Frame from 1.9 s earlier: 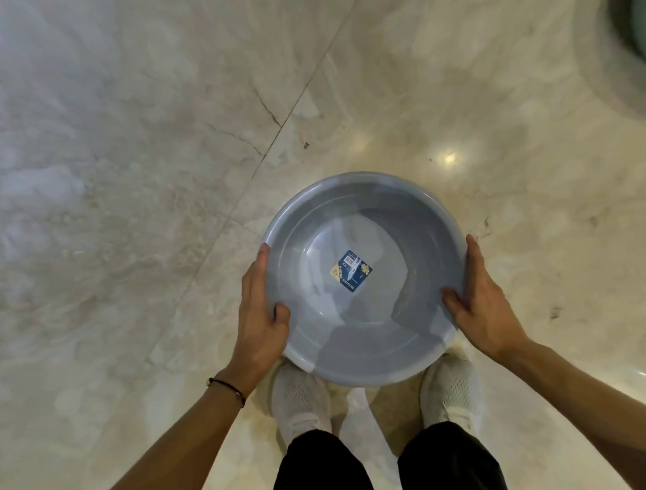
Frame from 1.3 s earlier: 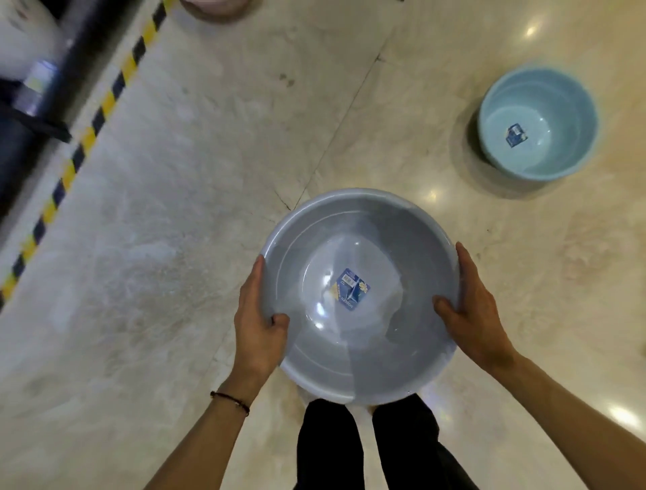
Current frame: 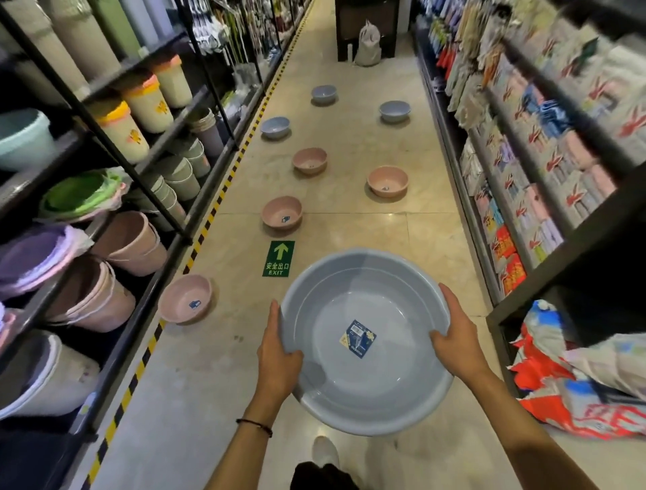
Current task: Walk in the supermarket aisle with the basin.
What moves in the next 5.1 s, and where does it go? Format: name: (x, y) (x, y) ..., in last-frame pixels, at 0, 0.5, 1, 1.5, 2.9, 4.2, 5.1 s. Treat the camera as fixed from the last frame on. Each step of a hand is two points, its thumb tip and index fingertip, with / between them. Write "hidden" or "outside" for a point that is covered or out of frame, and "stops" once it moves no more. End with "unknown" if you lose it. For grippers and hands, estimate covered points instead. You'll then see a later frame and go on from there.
gray plastic basin: (365, 341) (368, 266) (388, 243) (389, 247) (372, 311) (371, 198) (263, 190)
left hand: (299, 353)/(274, 302) (316, 272)/(311, 234) (344, 238)/(335, 216) (349, 251)/(345, 231) (344, 314)/(343, 297) (328, 208)/(320, 186) (225, 218)/(201, 198)
right hand: (429, 333)/(430, 283) (412, 258)/(423, 232) (437, 248)/(440, 232) (420, 246)/(423, 238) (398, 318)/(402, 306) (406, 195)/(417, 181) (296, 170)/(294, 151)

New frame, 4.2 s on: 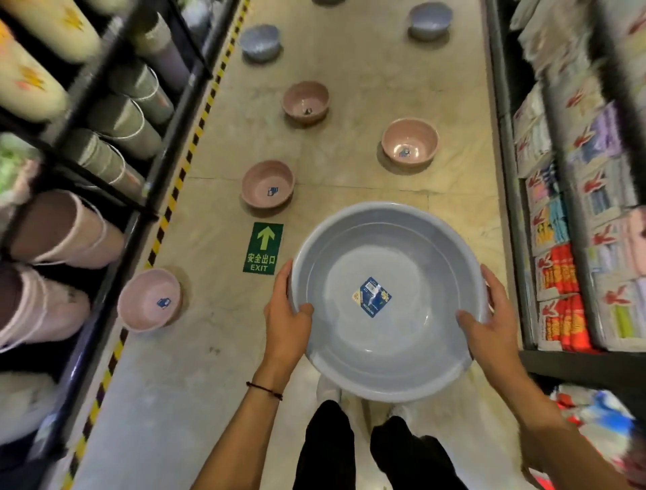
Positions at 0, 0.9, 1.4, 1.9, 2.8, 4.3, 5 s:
gray plastic basin: (388, 301) (171, 315) (68, 297) (12, 249) outside (143, 297) (146, 297)
left hand: (307, 309)/(294, 262) (100, 366)/(45, 327) (6, 356)/outside outside outside (133, 329)/(115, 325) (140, 329)/(118, 324)
right hand: (455, 307)/(480, 267) (234, 272)/(233, 217) (125, 248)/(122, 206) (33, 194)/(41, 174) outside/(12, 202) (164, 276)/(158, 265) (166, 276)/(160, 264)

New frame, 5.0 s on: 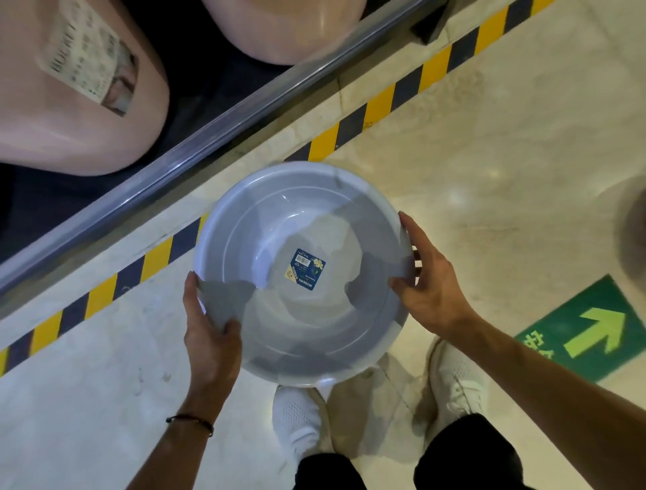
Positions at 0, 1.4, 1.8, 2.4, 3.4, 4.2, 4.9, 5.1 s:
gray plastic basin: (304, 273) hidden hidden hidden hidden outside outside outside

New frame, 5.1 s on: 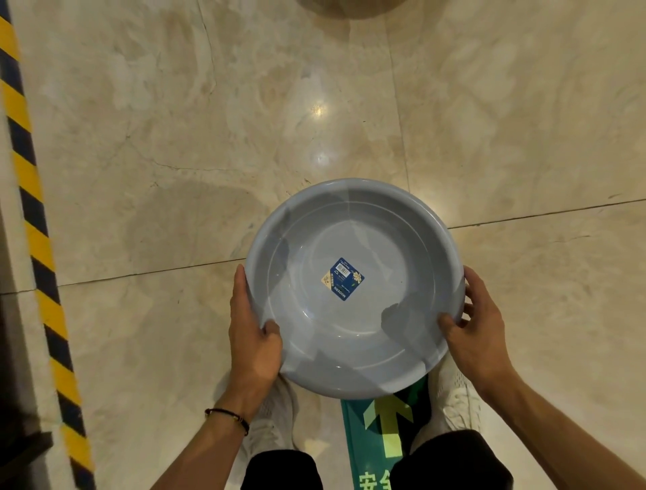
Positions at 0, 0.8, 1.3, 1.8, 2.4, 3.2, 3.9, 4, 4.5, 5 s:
gray plastic basin: (354, 288) hidden hidden hidden hidden hidden hidden hidden outside outside

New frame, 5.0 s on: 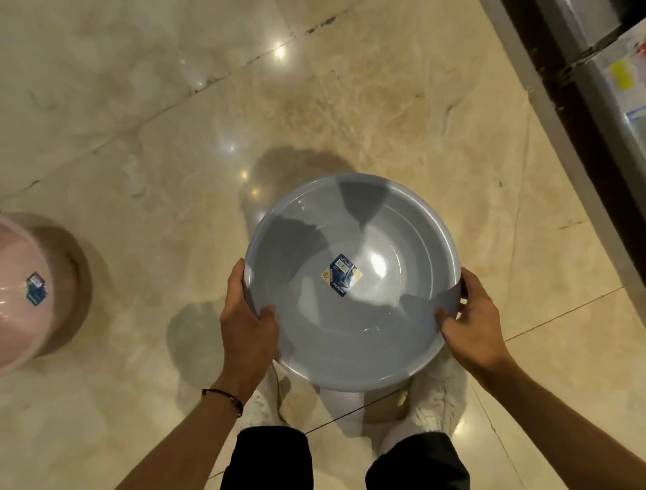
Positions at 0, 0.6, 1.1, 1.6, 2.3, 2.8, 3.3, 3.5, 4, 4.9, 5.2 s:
gray plastic basin: (352, 282) (356, 286) (358, 299) (385, 397) hidden hidden hidden hidden hidden outside outside
left hand: (269, 313)/(247, 260) (276, 314)/(251, 267) (267, 329)/(242, 274) (94, 467)/(16, 307) unknown
right hand: (429, 311)/(437, 272) (424, 309)/(444, 275) (433, 326)/(451, 275) outside unknown

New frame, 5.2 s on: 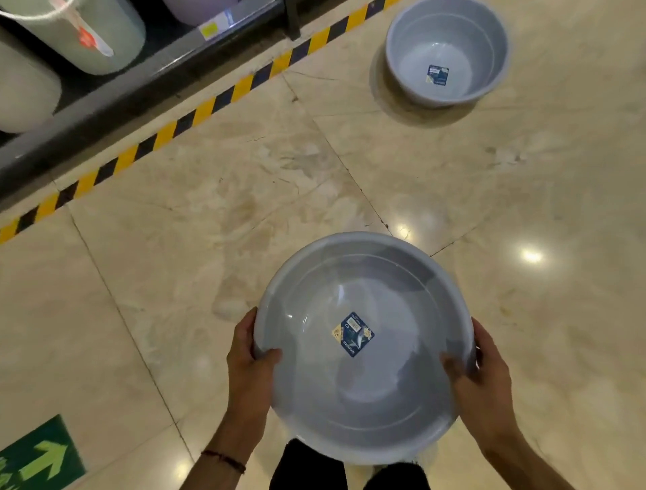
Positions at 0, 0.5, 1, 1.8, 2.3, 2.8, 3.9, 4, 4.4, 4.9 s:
gray plastic basin: (363, 348) (361, 320) (354, 313) (354, 323) (415, 326) hidden hidden hidden hidden hidden
left hand: (278, 359)/(263, 311) (296, 336)/(288, 301) (294, 335)/(286, 299) (287, 346)/(275, 296) (248, 371)/(223, 245) unknown
right hand: (447, 358)/(460, 317) (424, 343)/(431, 311) (406, 340)/(420, 310) (411, 346)/(429, 302) (589, 386)/(629, 288) unknown

